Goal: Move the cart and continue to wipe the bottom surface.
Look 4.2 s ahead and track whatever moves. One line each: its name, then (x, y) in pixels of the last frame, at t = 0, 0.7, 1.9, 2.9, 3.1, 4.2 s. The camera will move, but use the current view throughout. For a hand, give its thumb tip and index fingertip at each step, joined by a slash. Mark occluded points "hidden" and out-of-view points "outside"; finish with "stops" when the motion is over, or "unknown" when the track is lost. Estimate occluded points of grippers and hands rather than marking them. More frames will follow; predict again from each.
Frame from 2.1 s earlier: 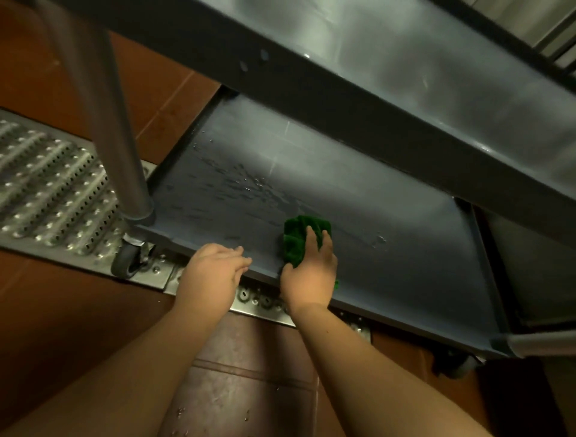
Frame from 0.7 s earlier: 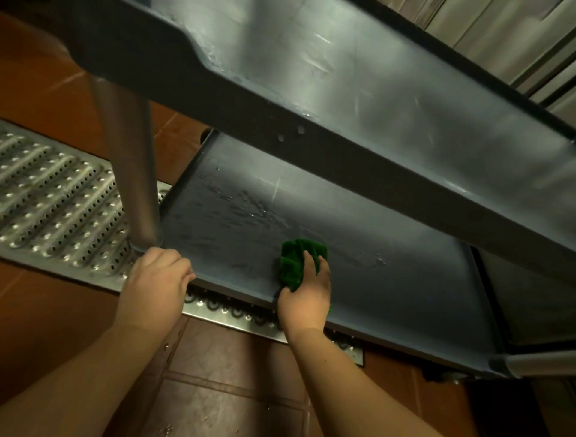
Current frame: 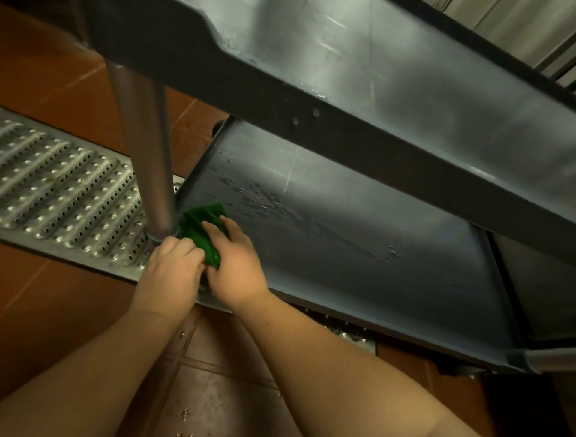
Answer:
green cleaning cloth: (202, 231) (327, 252) (497, 299) (420, 265) (405, 257) (299, 219)
left hand: (199, 264)/(192, 272) (300, 289)/(303, 259) (402, 307)/(402, 287) (318, 284)/(331, 263) (306, 264)/(320, 246) (210, 263)/(215, 256)
right hand: (209, 259)/(207, 223) (332, 280)/(339, 242) (488, 317)/(506, 297) (408, 285)/(426, 263) (393, 278)/(411, 255) (295, 244)/(307, 214)

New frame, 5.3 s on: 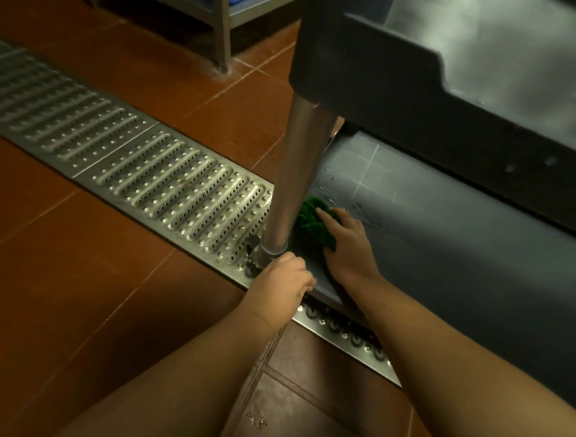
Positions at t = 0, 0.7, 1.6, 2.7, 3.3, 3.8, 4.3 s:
green cleaning cloth: (316, 221) (377, 233) outside outside (509, 277) (468, 254) (402, 221)
left hand: (306, 287)/(311, 289) (355, 285)/(352, 263) (558, 376)/(566, 341) (476, 338)/(478, 307) (402, 297)/(404, 263) (372, 282)/(370, 248) (330, 263)/(333, 234)
right hand: (329, 245)/(322, 208) (388, 256)/(394, 225) outside outside (487, 297)/(520, 277) (446, 274)/(477, 253) (383, 241)/(413, 218)

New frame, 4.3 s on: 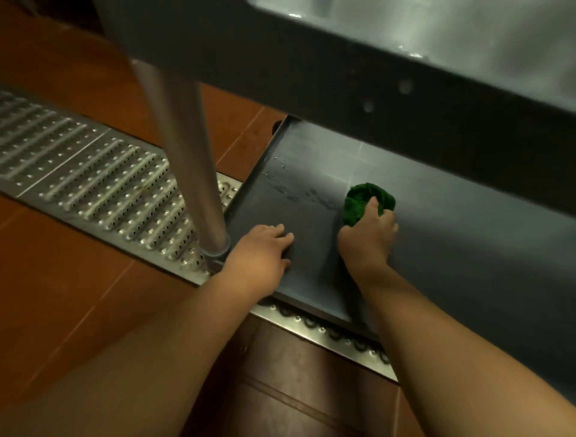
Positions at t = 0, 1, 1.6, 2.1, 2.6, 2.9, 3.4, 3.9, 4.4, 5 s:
green cleaning cloth: (366, 203) (273, 157) (248, 221) (250, 241) (290, 274) (354, 303) (436, 336) (564, 384) outside outside
left hand: (292, 256)/(294, 225) (287, 258)/(290, 233) (288, 260)/(279, 249) (240, 320)/(256, 278) (275, 327)/(258, 276) (272, 324)/(257, 272) (330, 330)/(329, 269) (489, 386)/(500, 318) (566, 360)/(557, 314) (566, 368)/(546, 322)
right hand: (348, 226)/(377, 198) (279, 180)/(281, 155) (267, 243)/(244, 226) (276, 254)/(242, 235) (321, 291)/(281, 272) (393, 321)/(347, 304) (463, 357)/(431, 337) outside/(563, 384) outside outside

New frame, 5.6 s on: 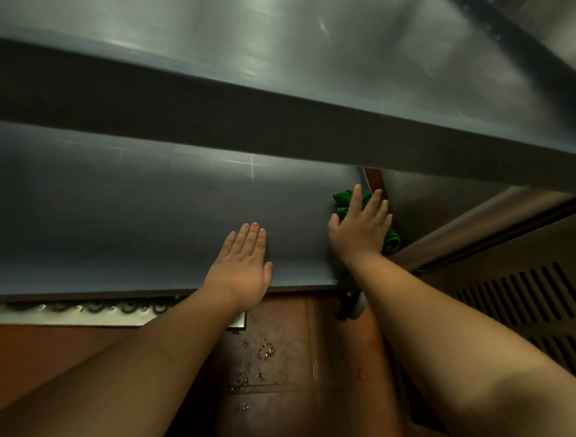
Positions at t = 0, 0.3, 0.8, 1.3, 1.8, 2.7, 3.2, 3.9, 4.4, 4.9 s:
green cleaning cloth: (362, 214) (361, 216) (352, 193) (351, 188) (359, 229) (92, 212) (222, 220) (205, 208) (20, 228) (209, 247)
left hand: (270, 260)/(261, 226) (276, 234)/(276, 204) (279, 237)/(277, 208) (279, 242)/(275, 213) (240, 253)/(244, 213) (20, 271)/(29, 212) (81, 259)/(79, 206) outside outside outside
right hand: (335, 218)/(359, 190) (340, 232)/(354, 207) (342, 213)/(350, 183) (351, 213)/(350, 186) (349, 261)/(357, 225) (50, 247)/(63, 213) (237, 238)/(232, 207) (185, 220)/(197, 205) (23, 247)/(25, 216) (214, 248)/(229, 229)

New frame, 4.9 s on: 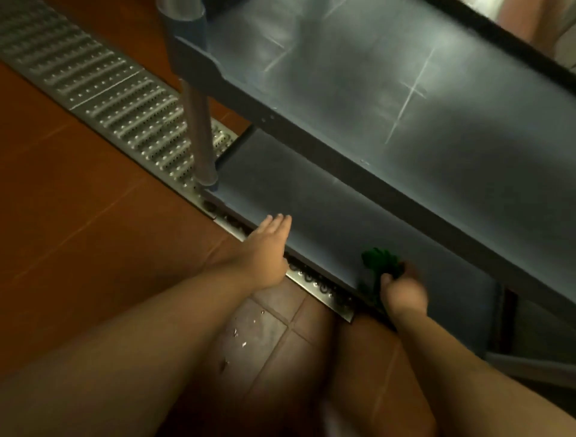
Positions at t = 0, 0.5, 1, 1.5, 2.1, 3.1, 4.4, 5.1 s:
green cleaning cloth: (381, 270) (358, 374) hidden hidden hidden hidden hidden hidden
left hand: (279, 252)/(287, 211) (129, 333)/(173, 175) unknown
right hand: (386, 274)/(397, 266) (423, 363)/(463, 331) unknown

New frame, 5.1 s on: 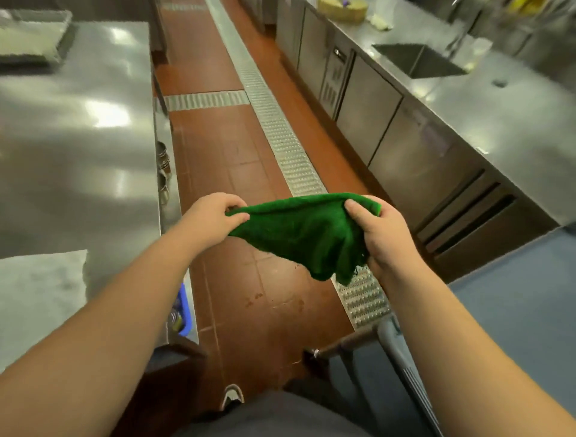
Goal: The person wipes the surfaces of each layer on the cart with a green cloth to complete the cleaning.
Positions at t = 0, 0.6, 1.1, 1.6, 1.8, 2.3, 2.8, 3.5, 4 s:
green cleaning cloth: (311, 232) (359, 148) (324, 89) (311, 25) (316, 18) (340, 9) (354, 9) (385, 37) (386, 60)
left hand: (250, 215)/(251, 214) (363, 148)/(360, 132) (328, 77)/(325, 75) (314, 17)/(316, 21) (325, 14)/(325, 3) (331, 3)/outside outside (379, 27)/(382, 25) (386, 48)/(389, 48)
right hand: (346, 204)/(344, 203) (364, 118)/(362, 127) (333, 84)/(323, 61) (323, 22)/(321, 13) (332, 12)/(328, 5) (359, 4)/outside (383, 7)/(378, 1) (406, 45)/(404, 41) (411, 66)/(410, 69)

